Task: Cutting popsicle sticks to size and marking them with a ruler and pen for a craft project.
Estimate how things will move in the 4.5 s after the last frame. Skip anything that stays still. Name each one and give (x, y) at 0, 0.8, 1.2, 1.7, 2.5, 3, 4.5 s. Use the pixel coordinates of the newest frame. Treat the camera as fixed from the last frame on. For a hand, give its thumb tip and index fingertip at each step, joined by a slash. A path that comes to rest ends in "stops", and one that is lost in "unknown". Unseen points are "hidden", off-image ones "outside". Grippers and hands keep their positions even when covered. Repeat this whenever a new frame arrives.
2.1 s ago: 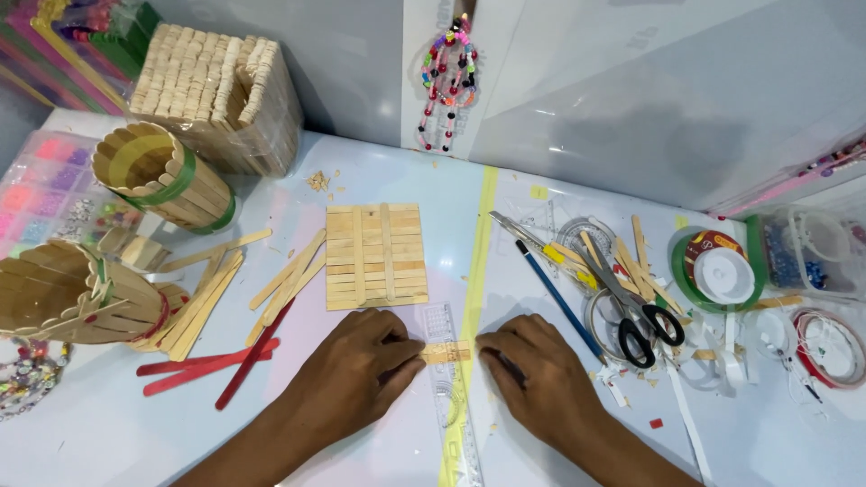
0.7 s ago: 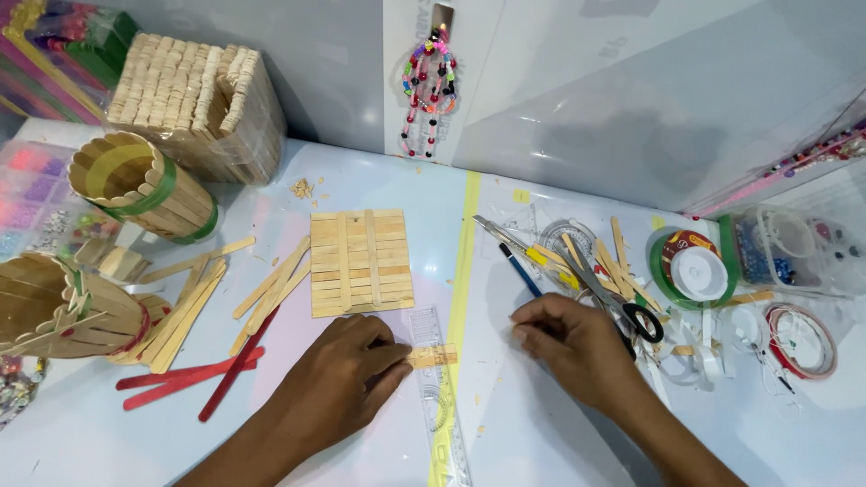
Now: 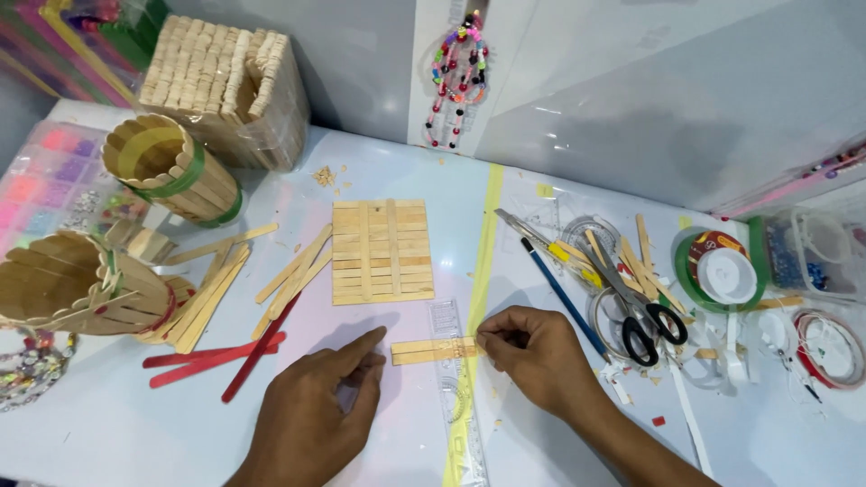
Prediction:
small cut popsicle stick piece: (471, 346) (472, 346) (484, 332) (490, 340) stops
left hand: (374, 378)/(378, 328) (380, 372)/(384, 322) (423, 374)/(432, 354) (419, 358)/(421, 350) (422, 361)/(424, 347) (423, 358)/(419, 356) (427, 356)/(417, 358)
right hand: (481, 337)/(478, 339) (480, 338)/(478, 342) (491, 343)/(485, 331) (466, 403)/(461, 375) (448, 393)/(445, 357) (447, 393)/(445, 353) (446, 394)/(453, 324)

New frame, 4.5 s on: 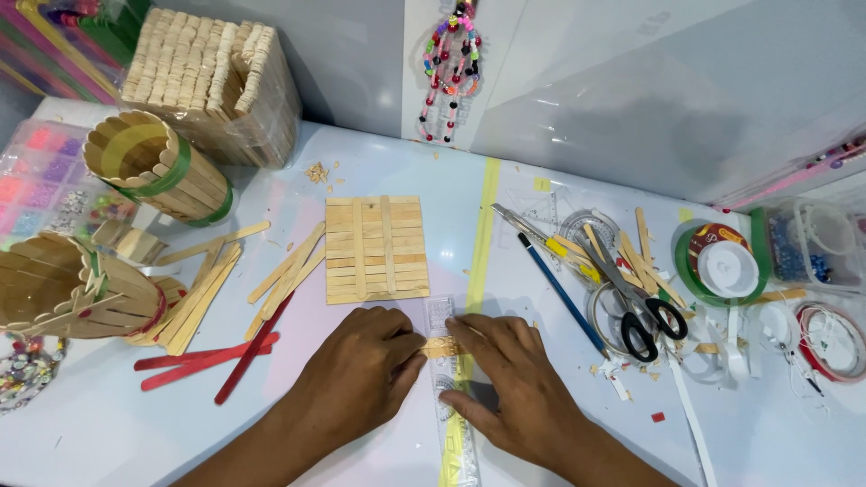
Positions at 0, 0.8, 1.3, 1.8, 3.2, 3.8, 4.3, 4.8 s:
blue pencil: (562, 294) (562, 294) (562, 294) (562, 294) (562, 294) (554, 291) (545, 391) (530, 407)
pair of trimmed popsicle sticks: (430, 348) (430, 346) (430, 346) (431, 347) (456, 348) stops
left hand: (422, 356)/(412, 358) (423, 356)/(411, 362) (422, 357)/(414, 359) (422, 356)/(412, 360) (456, 363)/(453, 347) stops
right hand: (442, 395)/(448, 323) (445, 397)/(447, 316) (445, 399)/(450, 312) (444, 400)/(449, 311) (458, 389)/(465, 309) (559, 315)/(564, 310) (512, 372)/(507, 360) (497, 385)/(499, 376)

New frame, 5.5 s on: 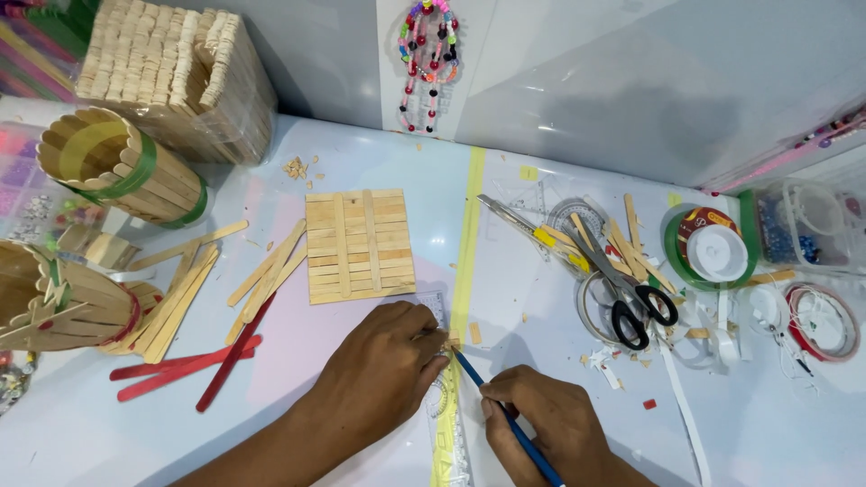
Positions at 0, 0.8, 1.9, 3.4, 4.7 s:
blue pencil: (511, 423) (521, 413) (534, 422) (479, 346) (567, 314)
right hand: (486, 403)/(485, 395) (494, 387)/(491, 387) (501, 398)/(505, 410) (470, 343)/(452, 331) (535, 283)/(497, 287)

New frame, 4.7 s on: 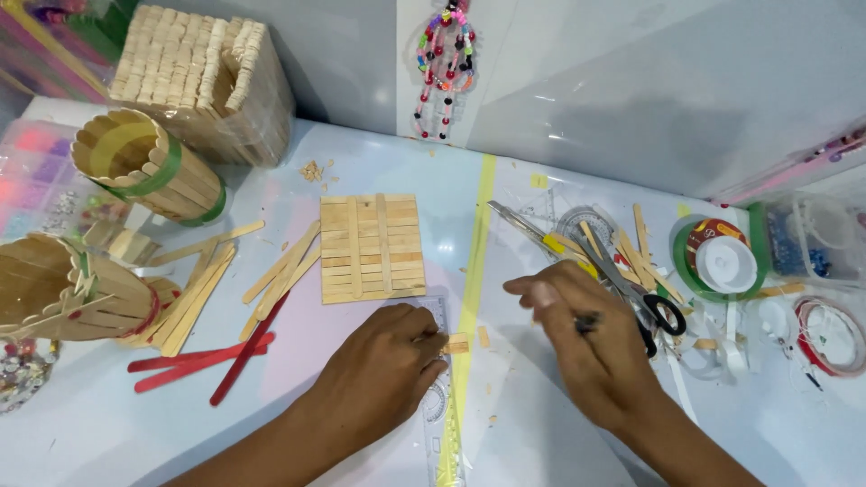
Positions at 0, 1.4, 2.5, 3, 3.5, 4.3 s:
blue pencil: (575, 318) (508, 426) (610, 428) (480, 357) (476, 348) (477, 348)
right hand: (544, 288)/(506, 291) (488, 404)/(475, 399) (572, 389)/(552, 409) (463, 348)/(456, 336) (466, 347)/(447, 335) (461, 349)/(449, 337)

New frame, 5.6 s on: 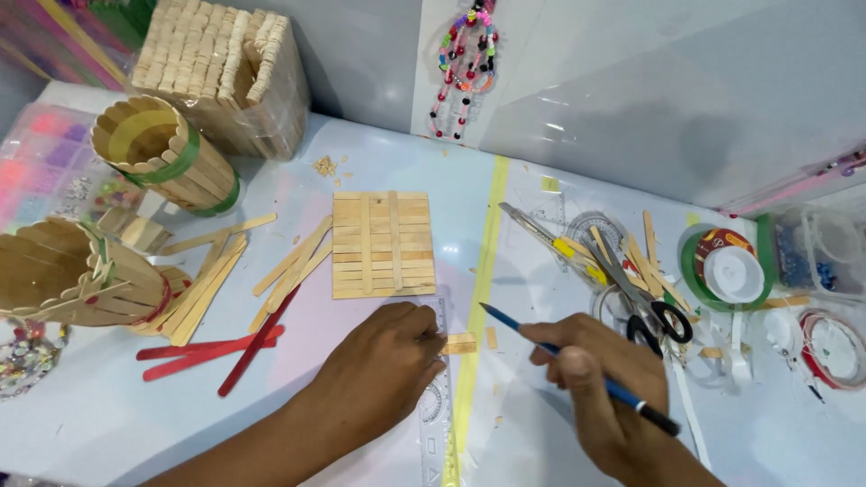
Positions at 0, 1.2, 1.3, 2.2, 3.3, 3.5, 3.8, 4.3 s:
blue pencil: (579, 368) (506, 422) (514, 419) (585, 428) (482, 347) stops
left hand: (438, 363)/(417, 362) (439, 364)/(423, 359) (439, 362)/(423, 360) (438, 362)/(415, 365) (434, 358)/(418, 367) (431, 349)/(435, 355) (425, 349)/(416, 369) (428, 363)/(421, 354)
right hand: (577, 351)/(541, 374) (490, 409)/(472, 400) (494, 404)/(477, 388) (570, 402)/(547, 417) (467, 348)/(461, 342) stops

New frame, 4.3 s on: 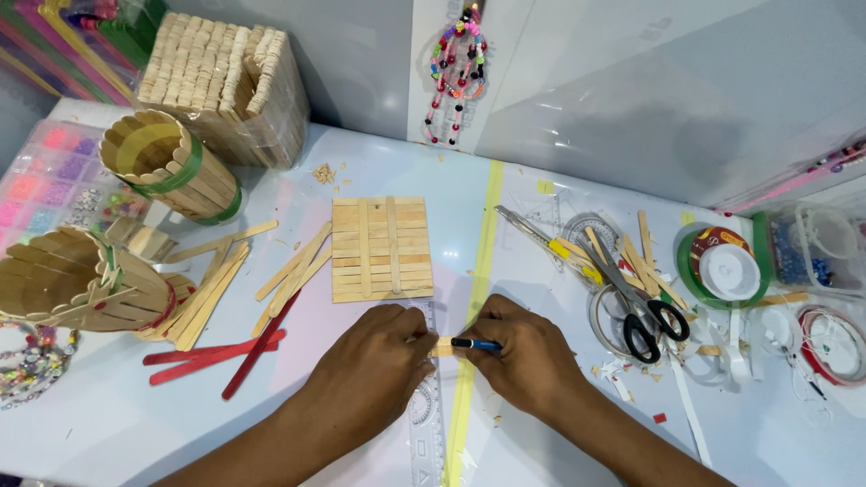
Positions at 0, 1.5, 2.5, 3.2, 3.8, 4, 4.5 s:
blue pencil: (476, 344) (478, 344) (495, 409) (480, 417) (489, 411) (486, 412) (542, 379)
left hand: (425, 365)/(419, 355) (431, 370)/(429, 339) (424, 369)/(418, 352) (425, 363)/(419, 352) (424, 366)/(418, 354) (425, 365)/(421, 351) (426, 366)/(414, 355)
right hand: (460, 349)/(458, 340) (462, 349)/(458, 341) (462, 394)/(457, 375) (452, 409)/(450, 395) (457, 397)/(454, 381) (456, 404)/(452, 387) (510, 355)/(506, 355)

